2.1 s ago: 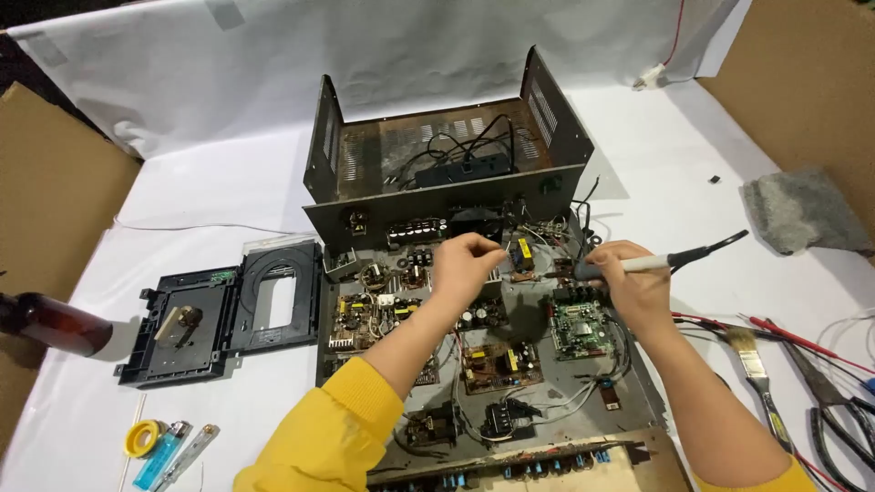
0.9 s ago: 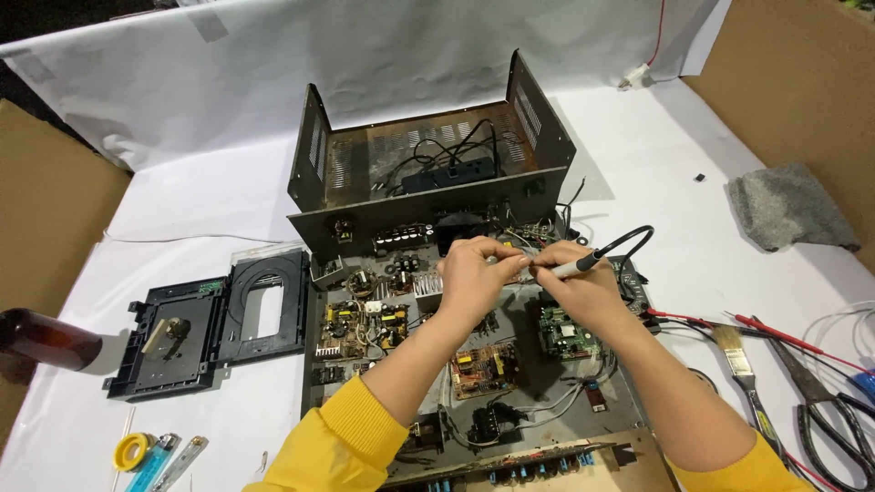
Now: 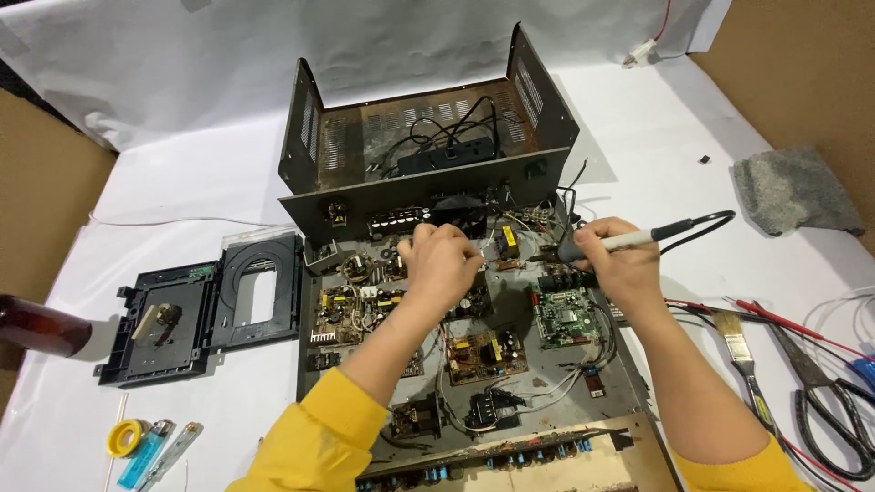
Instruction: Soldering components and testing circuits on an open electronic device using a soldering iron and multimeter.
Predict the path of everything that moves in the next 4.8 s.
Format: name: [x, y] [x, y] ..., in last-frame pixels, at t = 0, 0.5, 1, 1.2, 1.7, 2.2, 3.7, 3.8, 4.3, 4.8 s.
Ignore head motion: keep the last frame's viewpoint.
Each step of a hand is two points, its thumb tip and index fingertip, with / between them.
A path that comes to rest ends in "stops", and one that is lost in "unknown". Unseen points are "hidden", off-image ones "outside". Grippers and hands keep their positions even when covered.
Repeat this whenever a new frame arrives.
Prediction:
soldering iron with white handle: [618, 242] [593, 261] [584, 264] [582, 265] [588, 262] [581, 266] [576, 270] [576, 270] [610, 257] [587, 255]
left hand: [475, 261]/[475, 262] [486, 262]/[484, 266] [490, 261]/[487, 267] [489, 263]/[486, 269] [488, 264]/[488, 269] [488, 265]/[488, 272] [487, 268]/[489, 272] [487, 268]/[489, 272] [496, 255]/[497, 263] [509, 255]/[508, 256]
right hand: [573, 232]/[573, 240] [559, 251]/[557, 255] [549, 249]/[549, 255] [546, 254]/[548, 256] [551, 253]/[553, 255] [547, 256]/[547, 258] [547, 258]/[541, 263] [548, 258]/[540, 263] [568, 254]/[569, 251] [560, 249]/[559, 242]

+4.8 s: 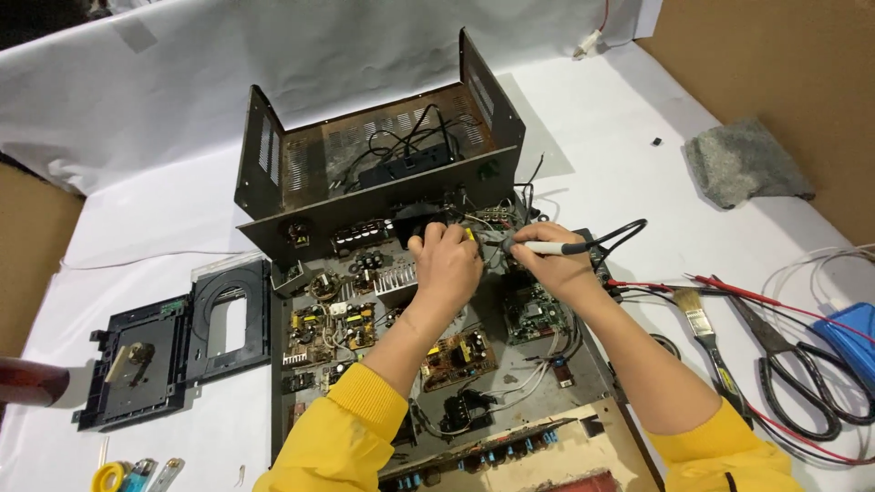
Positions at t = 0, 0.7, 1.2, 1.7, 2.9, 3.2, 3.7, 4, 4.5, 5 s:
soldering iron with white handle: [541, 247] [535, 247] [534, 249] [533, 250] [520, 267] [518, 268] [519, 268] [507, 272] [488, 288] [490, 284]
left hand: [470, 255]/[470, 257] [474, 260]/[469, 261] [472, 261]/[470, 262] [473, 262]/[472, 264] [432, 261]/[432, 266] stops
right hand: [515, 245]/[514, 238] [510, 244]/[509, 237] [508, 248]/[507, 241] [507, 248]/[507, 242] [488, 262]/[487, 254] [488, 262]/[485, 255] [489, 263]/[484, 257] [477, 266]/[472, 260] [462, 277]/[457, 271] [462, 276]/[458, 268]

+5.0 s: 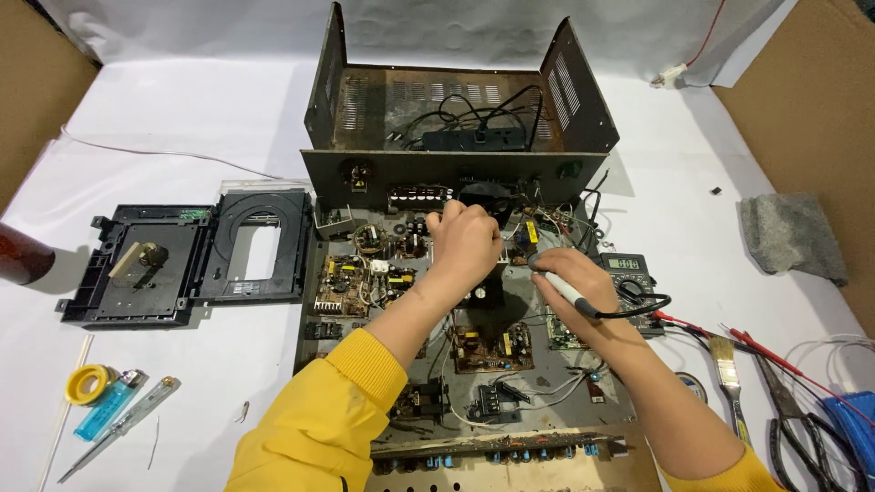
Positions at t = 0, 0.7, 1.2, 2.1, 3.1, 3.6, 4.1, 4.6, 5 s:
soldering iron with white handle: [562, 287] [558, 291] [541, 301] [572, 284] [588, 306] [586, 308] [584, 310] stops
left hand: [490, 240]/[493, 244] [491, 241]/[494, 244] [489, 241]/[491, 242] [483, 229]/[487, 236] [475, 281]/[473, 287] [476, 282]/[474, 287] [478, 275]/[473, 286] [481, 286]/[473, 289] [479, 286]/[473, 289]
right hand: [533, 271]/[531, 262] [531, 277]/[528, 269] [515, 281]/[518, 275] [540, 273]/[541, 265] [545, 294]/[547, 291] [542, 295]/[546, 295] [539, 294]/[543, 292] [540, 295]/[543, 294] [533, 298]/[537, 295]

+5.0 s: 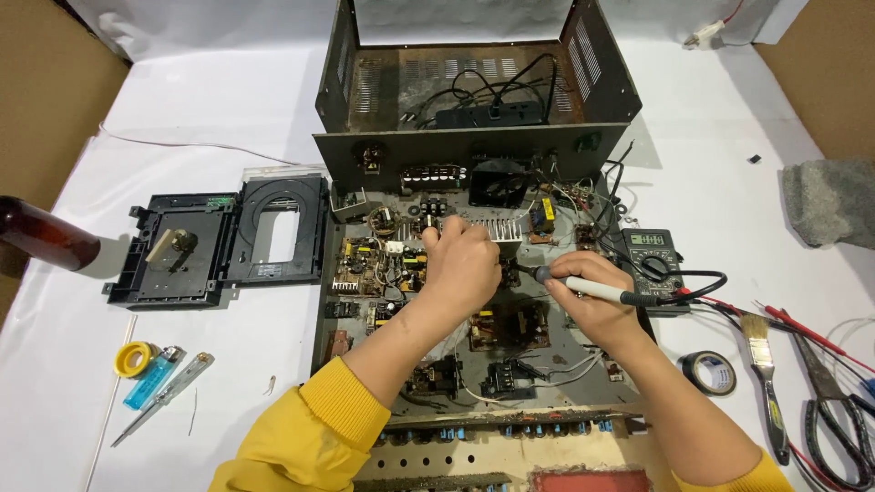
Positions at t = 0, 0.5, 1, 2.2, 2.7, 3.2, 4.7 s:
soldering iron with white handle: [592, 288] [590, 282] [599, 282] [577, 291] [572, 292] [585, 282] [564, 270]
left hand: [493, 265]/[487, 269] [493, 263]/[486, 271] [488, 257]/[480, 265] [484, 259]/[478, 261] [484, 258]/[479, 261] [471, 253]/[469, 258] [463, 249]/[460, 258]
right hand: [546, 275]/[550, 272] [547, 272]/[548, 267] [551, 270]/[555, 265] [534, 276]/[534, 271] [529, 278]/[529, 274] [537, 268]/[539, 267] [522, 261]/[519, 257]

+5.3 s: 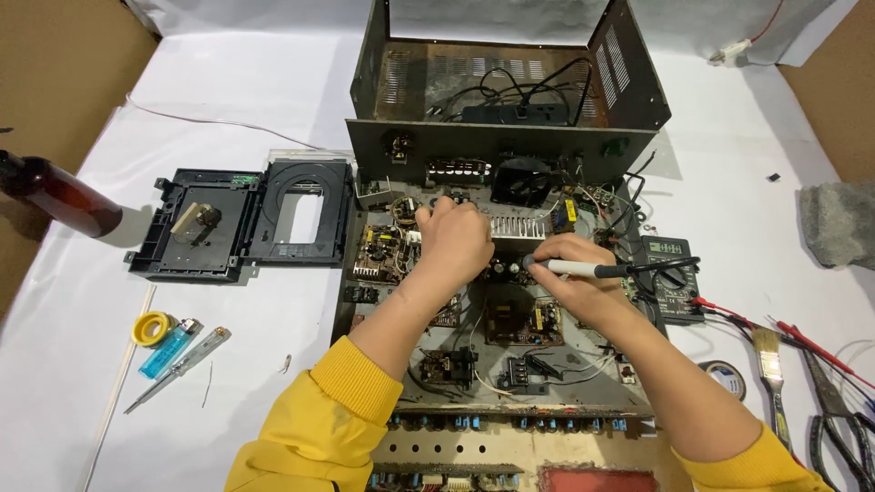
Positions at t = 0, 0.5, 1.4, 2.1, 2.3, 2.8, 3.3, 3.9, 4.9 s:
soldering iron with white handle: [570, 268] [571, 267] [569, 265] [564, 263] [563, 263] [563, 263] [544, 248] [557, 269] [546, 269]
left hand: [482, 240]/[478, 250] [480, 242]/[477, 250] [467, 236]/[466, 249] [467, 237]/[464, 248] [465, 235]/[462, 250] [465, 238]/[461, 248] [463, 238]/[462, 249] [459, 237]/[454, 249] [459, 236]/[453, 252]
right hand: [531, 260]/[531, 256] [532, 259]/[531, 256] [526, 257]/[526, 253] [523, 257]/[525, 250] [522, 257]/[524, 250] [521, 257]/[521, 251] [512, 250]/[509, 245] [513, 266]/[513, 260] [508, 263]/[506, 259]

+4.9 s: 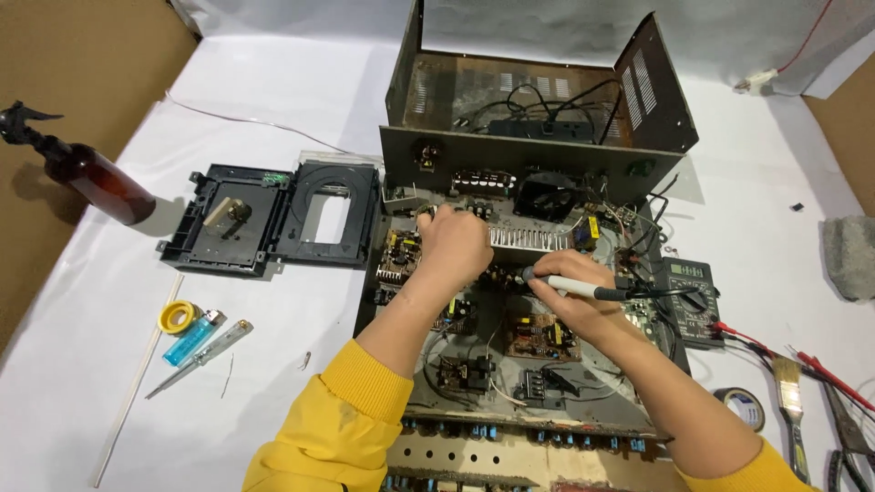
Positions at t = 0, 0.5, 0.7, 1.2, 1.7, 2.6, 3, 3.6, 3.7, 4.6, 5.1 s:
left hand: [484, 248]/[477, 264] [477, 247]/[472, 262] [474, 244]/[467, 261] [469, 246]/[459, 261] [464, 246]/[453, 263] [460, 248]/[450, 261] [461, 249]/[449, 262] [450, 254]/[451, 259] [447, 254]/[453, 246] [447, 247]/[439, 260] [451, 253]/[441, 264]

